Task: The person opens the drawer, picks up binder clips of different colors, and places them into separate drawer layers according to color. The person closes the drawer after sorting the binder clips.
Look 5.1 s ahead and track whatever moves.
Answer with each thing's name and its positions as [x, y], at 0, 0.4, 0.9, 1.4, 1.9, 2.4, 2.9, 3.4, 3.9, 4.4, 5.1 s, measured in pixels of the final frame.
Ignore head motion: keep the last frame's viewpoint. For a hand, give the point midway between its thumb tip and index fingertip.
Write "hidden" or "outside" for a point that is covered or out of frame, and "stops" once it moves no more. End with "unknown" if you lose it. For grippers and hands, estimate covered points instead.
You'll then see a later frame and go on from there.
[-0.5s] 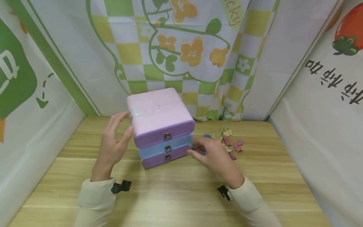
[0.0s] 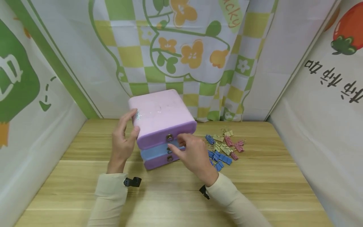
purple top drawer: [168, 134] [168, 134] [168, 134] [168, 134] [168, 135] [169, 138] [170, 142] [172, 144] stops
right hand: [168, 143] [165, 142] [164, 142] [161, 140] [162, 141] [164, 147] [166, 154] [169, 160] [170, 168] [185, 170] [200, 137]

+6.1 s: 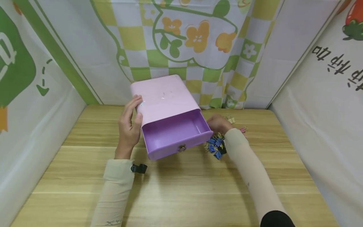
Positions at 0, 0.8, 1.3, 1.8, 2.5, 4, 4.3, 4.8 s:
blue binder clip: hidden [208, 119] [215, 113] [201, 116] [165, 134] [153, 145] stops
right hand: [199, 128] [208, 117] [214, 111] [202, 112] [165, 127] [153, 143] [156, 136] [179, 113]

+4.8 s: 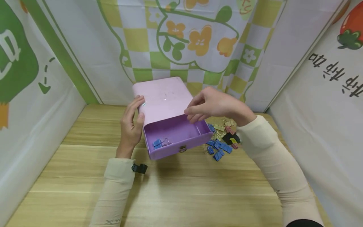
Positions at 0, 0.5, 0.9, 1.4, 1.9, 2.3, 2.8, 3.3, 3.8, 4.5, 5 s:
blue binder clip: [211, 143] [211, 143] [211, 143] [211, 143] [207, 144] [204, 145] [207, 131] [212, 115] [210, 110] [183, 130] [170, 137]
right hand: [181, 114] [206, 117] [207, 133] [206, 139] [204, 139] [200, 136] [204, 127] [211, 110] [211, 103] [184, 122] [170, 131]

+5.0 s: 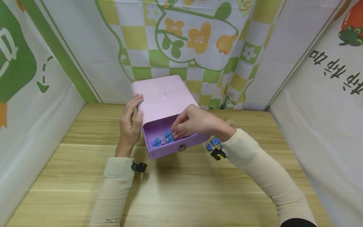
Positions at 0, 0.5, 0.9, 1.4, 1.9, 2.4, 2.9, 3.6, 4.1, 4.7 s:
blue binder clip: [169, 136] [163, 141] stops
blue binder clip: [218, 153] [218, 153] [218, 153] [218, 153] [218, 153] [218, 153] [218, 153] [217, 156] [215, 159] [217, 145]
right hand: [169, 130] [164, 135] [164, 138] [173, 128] [194, 115] [214, 125] [213, 138] [209, 150] [211, 152] [215, 141]

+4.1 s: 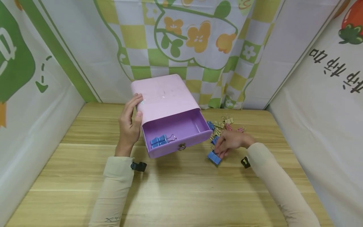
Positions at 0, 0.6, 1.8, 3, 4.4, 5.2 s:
blue binder clip: [214, 158] [217, 144] [218, 115] [182, 129] [171, 137] [171, 137]
right hand: [211, 151] [215, 141] [217, 111] [182, 123] [177, 129] [210, 115]

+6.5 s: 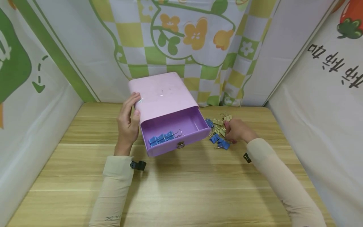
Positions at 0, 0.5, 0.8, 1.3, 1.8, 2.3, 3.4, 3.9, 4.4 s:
blue binder clip: [224, 144] [222, 148] [221, 150] [221, 141] [222, 124] [217, 113] [183, 128] [177, 132] [177, 133]
right hand: [222, 138] [218, 144] [218, 145] [218, 139] [220, 122] [215, 111] [182, 125] [177, 129] [181, 125]

